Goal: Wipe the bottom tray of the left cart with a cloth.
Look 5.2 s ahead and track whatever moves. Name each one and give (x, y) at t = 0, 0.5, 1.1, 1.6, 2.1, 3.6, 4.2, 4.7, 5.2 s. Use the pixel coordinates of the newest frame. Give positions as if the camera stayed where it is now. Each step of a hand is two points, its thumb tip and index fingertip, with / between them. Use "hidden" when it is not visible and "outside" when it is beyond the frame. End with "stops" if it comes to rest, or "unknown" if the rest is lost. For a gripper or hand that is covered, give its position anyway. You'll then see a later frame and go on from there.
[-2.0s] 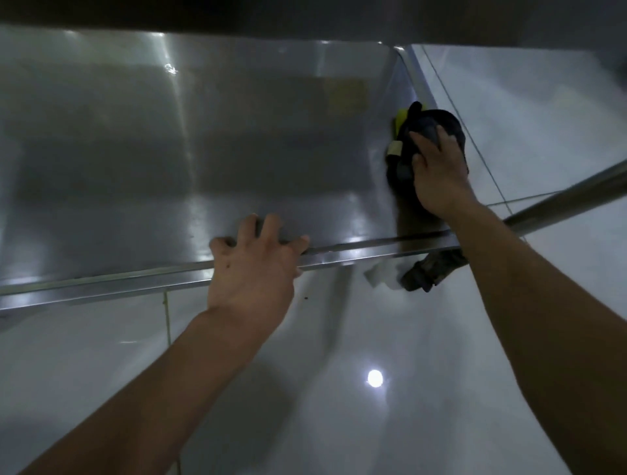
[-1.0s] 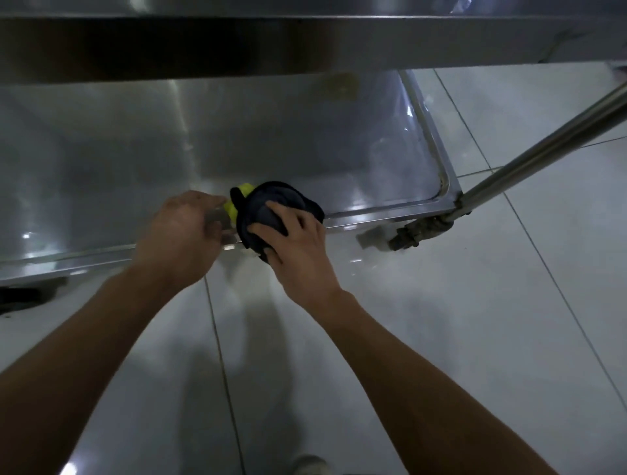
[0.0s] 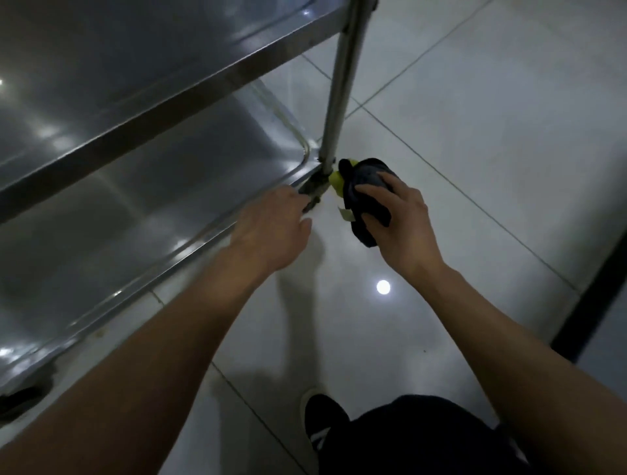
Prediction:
dark cloth with yellow patch: (366, 199) outside hidden hidden hidden hidden hidden hidden hidden
left hand: (308, 217)/(306, 204) (544, 153)/(506, 131) unknown
right hand: (368, 215)/(359, 188) (619, 189)/outside unknown

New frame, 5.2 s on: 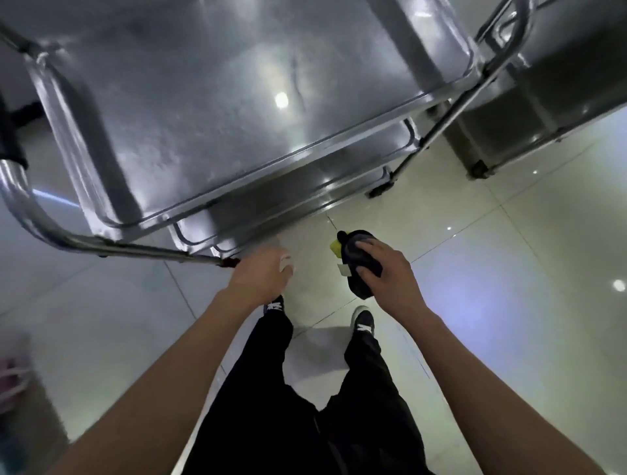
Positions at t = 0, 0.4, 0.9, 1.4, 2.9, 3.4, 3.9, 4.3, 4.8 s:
dark cloth with yellow patch: (358, 261) (362, 267) (316, 266) (294, 243) (275, 222) (259, 227) (225, 241) (257, 226) (305, 204)
left hand: (290, 265)/(289, 255) (306, 309)/(301, 300) (276, 293)/(272, 285) (263, 264)/(259, 260) (240, 263)/(235, 250) (240, 266)/(233, 254) (241, 271)/(232, 259) (244, 265)/(234, 260) (274, 248)/(270, 236)
right hand: (361, 271)/(358, 244) (368, 273)/(357, 252) (320, 270)/(310, 254) (297, 245)/(289, 235) (273, 228)/(269, 216) (258, 233)/(252, 224) (225, 249)/(214, 243) (256, 232)/(248, 224) (305, 210)/(300, 200)

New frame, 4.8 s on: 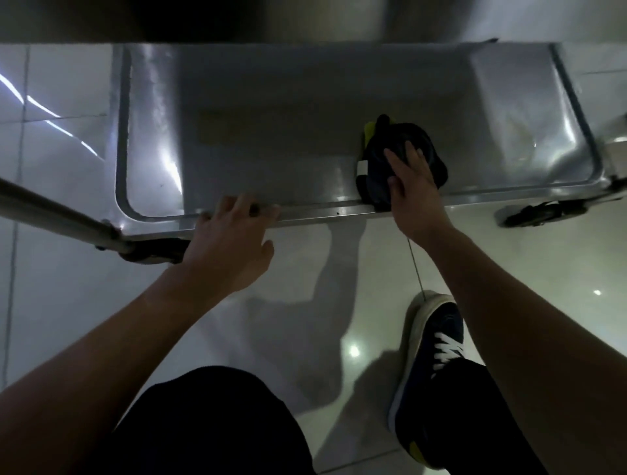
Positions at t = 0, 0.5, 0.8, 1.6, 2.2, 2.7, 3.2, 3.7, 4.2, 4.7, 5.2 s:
dark cloth with yellow patch: (400, 163) (378, 168) (300, 156) (144, 147) (347, 134) (308, 124) (320, 195) (334, 192) (422, 178) (580, 154) (546, 172)
left hand: (273, 242)/(276, 206) (254, 244)/(255, 206) (188, 239)/(186, 215) (170, 270)/(159, 222) (229, 203)/(223, 185) (251, 219)/(231, 176) (245, 222)/(221, 178) (279, 226)/(282, 212) (375, 223)/(369, 199) (422, 220)/(411, 209) (422, 236)/(407, 221)
right hand: (393, 176)/(388, 150) (368, 180)/(368, 150) (288, 163)/(281, 137) (139, 160)/(116, 143) (339, 141)/(331, 117) (293, 134)/(286, 112) (314, 214)/(304, 195) (320, 207)/(313, 185) (413, 193)/(405, 173) (565, 167)/(562, 145) (536, 182)/(533, 159)

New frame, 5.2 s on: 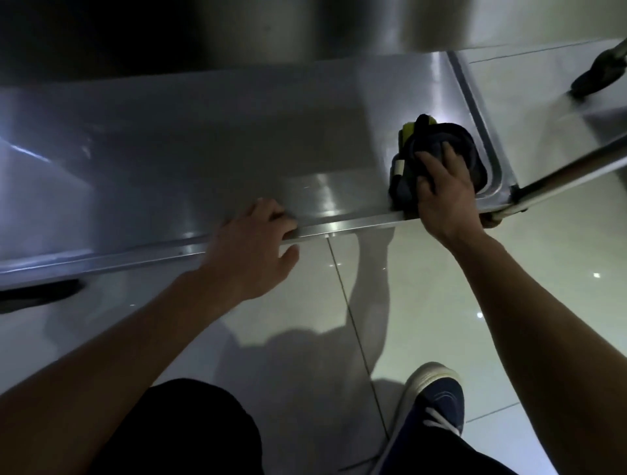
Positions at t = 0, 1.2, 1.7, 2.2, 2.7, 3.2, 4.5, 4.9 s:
dark cloth with yellow patch: (436, 165) (340, 135) (475, 112) (388, 109) (243, 123) (420, 95) (328, 214) hidden
left hand: (294, 248)/(289, 231) (284, 204)/(286, 189) (358, 173)/(355, 171) (301, 184)/(298, 179) (229, 203)/(225, 206) (335, 212)/(316, 190) (262, 226)/(265, 206) unknown
right hand: (425, 177)/(424, 151) (334, 148)/(325, 126) (466, 115)/(463, 93) (377, 116)/(368, 94) (236, 132)/(220, 115) (413, 105)/(405, 84) (326, 238)/(322, 206) unknown

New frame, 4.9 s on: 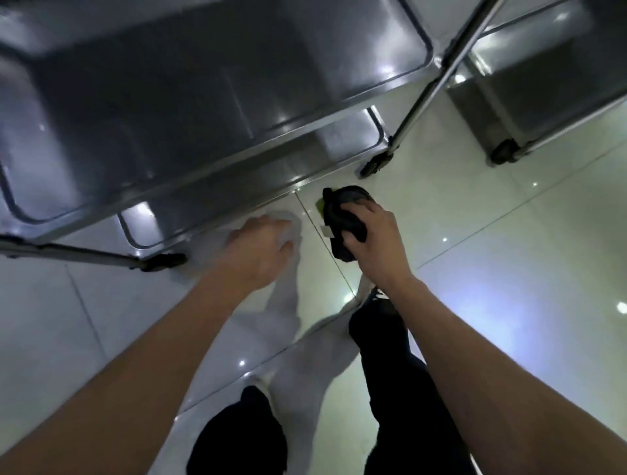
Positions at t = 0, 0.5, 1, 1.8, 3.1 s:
dark cloth with yellow patch: (347, 219) outside hidden hidden outside
left hand: (289, 241)/(289, 230) (566, 381)/(483, 247) unknown
right hand: (347, 237)/(343, 209) outside unknown

